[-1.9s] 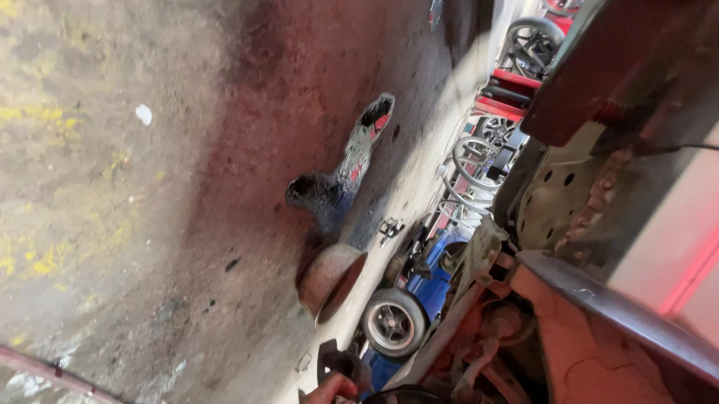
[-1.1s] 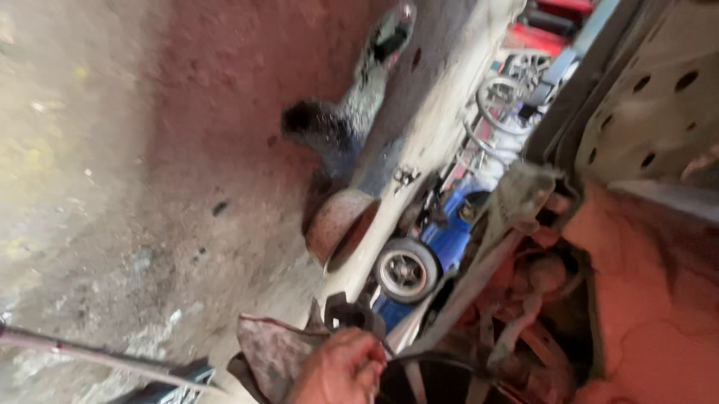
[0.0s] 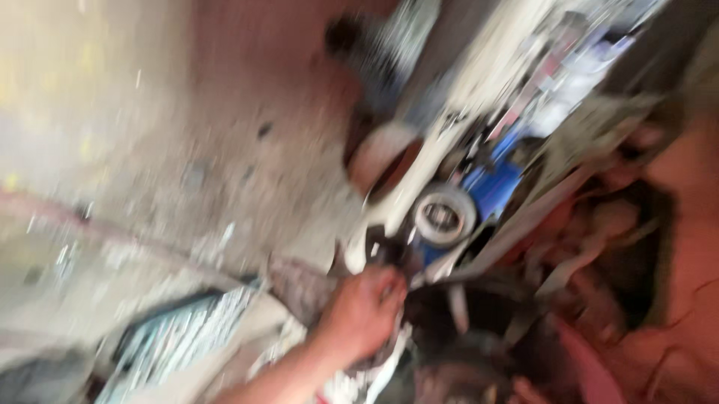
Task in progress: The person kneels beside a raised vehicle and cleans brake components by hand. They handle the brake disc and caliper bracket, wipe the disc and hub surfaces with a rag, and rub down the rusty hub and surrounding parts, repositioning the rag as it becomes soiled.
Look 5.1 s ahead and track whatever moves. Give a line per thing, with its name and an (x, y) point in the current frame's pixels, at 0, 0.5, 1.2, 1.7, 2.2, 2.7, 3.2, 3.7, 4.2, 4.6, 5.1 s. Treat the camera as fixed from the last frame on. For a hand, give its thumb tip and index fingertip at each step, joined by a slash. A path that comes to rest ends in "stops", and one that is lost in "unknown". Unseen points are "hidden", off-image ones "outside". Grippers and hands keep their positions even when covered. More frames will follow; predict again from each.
dirty grey rag: (306, 292) (262, 310) (326, 261) (346, 201) (423, 201) (551, 258) (573, 324) outside outside (257, 387) (282, 387)
left hand: (402, 289)/(400, 288) (350, 281)/(352, 280) (420, 281)/(418, 277) (458, 266)/(467, 258) (508, 265)/(520, 264) (554, 307)/(573, 314) (562, 319)/(578, 332) outside outside (243, 367)/(319, 335) outside
right hand: (527, 349)/(535, 331) (500, 397)/(510, 380) (482, 402)/(495, 388) (472, 385)/(494, 378) (463, 370)/(496, 371) (436, 330)/(476, 316) outside (326, 377)/(335, 355) outside/(288, 378) (303, 377)/(299, 347) (300, 332)/(283, 322)

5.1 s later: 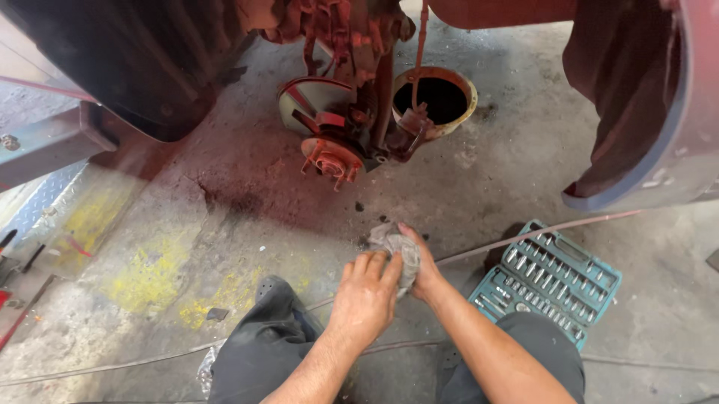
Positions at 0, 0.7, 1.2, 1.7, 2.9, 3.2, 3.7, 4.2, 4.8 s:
dirty grey rag: (397, 254) (387, 116) (388, 164) (394, 156) (470, 241) (402, 190) (380, 222) (375, 217) (425, 258)
left hand: (391, 292)/(395, 257) (393, 280)/(398, 236) (396, 291)/(404, 251) (399, 288)/(408, 250) (386, 281)/(385, 255) (387, 286)/(387, 257) (367, 284)/(370, 254) (380, 287)/(385, 262) (395, 301)/(394, 289)
right hand: (399, 231)/(381, 240) (393, 146)/(385, 109) (395, 174)/(394, 132) (398, 169)/(401, 135) (459, 220)/(456, 204) (395, 193)/(414, 151) (385, 188)/(403, 160) (373, 211)/(373, 190) (434, 221)/(422, 225)

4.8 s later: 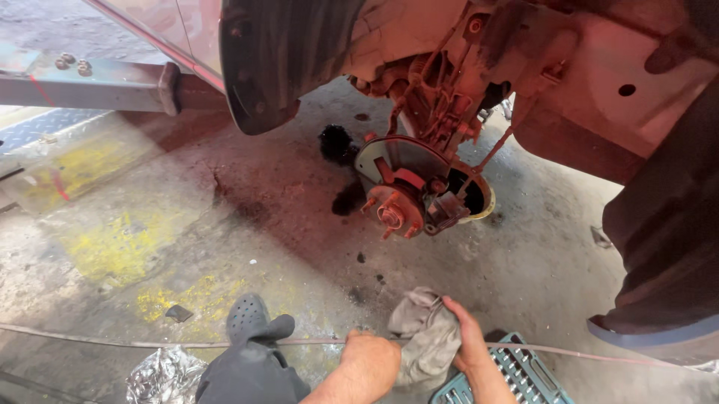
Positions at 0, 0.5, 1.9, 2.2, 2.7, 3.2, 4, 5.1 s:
dirty grey rag: (425, 334) (404, 331) (397, 339) (417, 325) (427, 324) (430, 324) (422, 324) (486, 295)
left hand: (384, 368)/(385, 354) (402, 370)/(397, 364) (409, 384)/(407, 367) (427, 344)/(431, 301) (448, 352)/(451, 322) (449, 356)/(453, 321) (439, 360)/(443, 321) (434, 350)/(442, 297)
right hand: (443, 302)/(429, 302) (409, 305)/(393, 308) (401, 319)/(390, 320) (456, 289)/(414, 306) (433, 191)/(419, 150) (449, 210)/(429, 163) (462, 269)/(477, 238) (490, 280)/(507, 262)

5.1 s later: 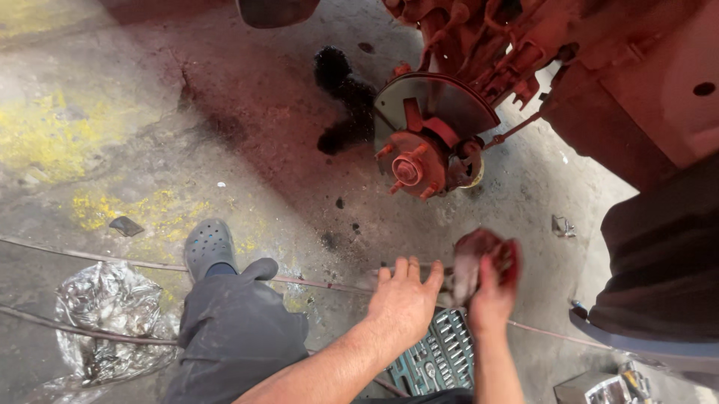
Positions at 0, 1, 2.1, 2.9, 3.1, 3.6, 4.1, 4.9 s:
dirty grey rag: (473, 267) (474, 288) (462, 285) (473, 328) (415, 320) (473, 331) (380, 301) (435, 357)
left hand: (413, 311)/(432, 262) (453, 313)/(447, 261) (459, 266)/(446, 258) (469, 330)/(473, 322) (469, 312)/(478, 316) (458, 362)/(490, 328) (418, 315)/(422, 289) (436, 364)/(443, 312)
right hand: (483, 254)/(502, 239) (505, 275)/(483, 263) (468, 306)/(439, 283) (485, 309)/(465, 296) (477, 305)/(461, 301) (507, 316)/(466, 299) (458, 353)/(431, 324) (440, 338)/(409, 324)

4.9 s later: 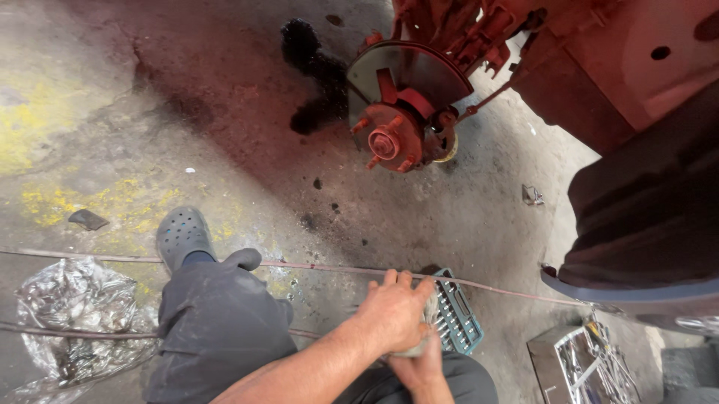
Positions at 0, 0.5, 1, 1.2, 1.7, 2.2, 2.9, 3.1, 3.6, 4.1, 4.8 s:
dirty grey rag: (418, 324) (400, 241) (422, 244) (423, 242) (411, 229) (421, 83) (403, 71) (389, 58) (400, 57) (360, 43) (373, 48)
left hand: (419, 331)/(423, 282) (399, 244)/(389, 210) (416, 255)/(413, 225) (416, 254)/(416, 222) (408, 225)/(401, 195) (411, 99)/(407, 36) (407, 86)/(386, 42) (403, 86)/(384, 37) (391, 71)/(389, 35) (376, 71)/(353, 29) (378, 60)/(353, 31)
right hand: (422, 306)/(392, 296) (449, 197)/(465, 178) (426, 89)/(467, 27) (433, 90)/(447, 45) (463, 183)/(480, 161) (389, 250)/(404, 234) (388, 259)/(408, 239) (387, 258)/(404, 239) (384, 261)/(400, 241) (396, 263)/(410, 245) (387, 264)/(400, 244)

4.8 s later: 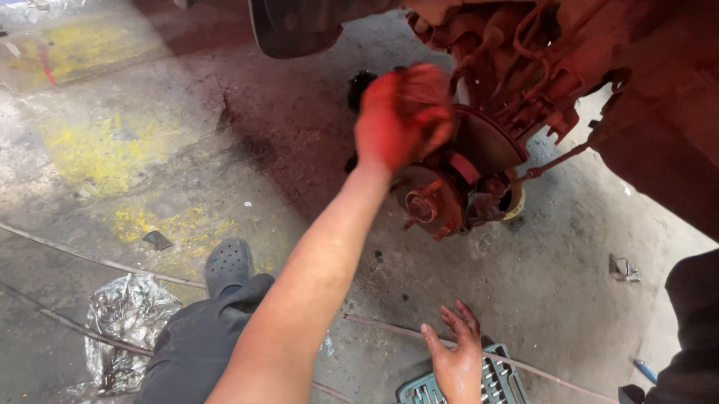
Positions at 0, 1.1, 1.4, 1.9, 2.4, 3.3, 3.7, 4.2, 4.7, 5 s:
dirty grey rag: (426, 107) (318, 190) (335, 292) (424, 307) (432, 256) (413, 245) (409, 282) (376, 288) (354, 266) (358, 204)
left hand: (430, 118)/(405, 90) (356, 189)/(355, 178) (355, 272)/(356, 243) (405, 372)/(408, 352) (410, 381)/(412, 367) (427, 378)/(433, 356) (435, 375)/(438, 361) (410, 317)/(414, 296) (349, 281)/(342, 257) (360, 211)/(357, 188)
right hand: (425, 331)/(444, 310) (422, 312)/(436, 295) (421, 300)/(395, 292) (428, 307)/(410, 302) (434, 241)/(441, 235) (429, 226)/(439, 216) (409, 290)/(411, 267) (442, 299)/(412, 297) (479, 140)/(506, 92) (487, 130)/(518, 105)

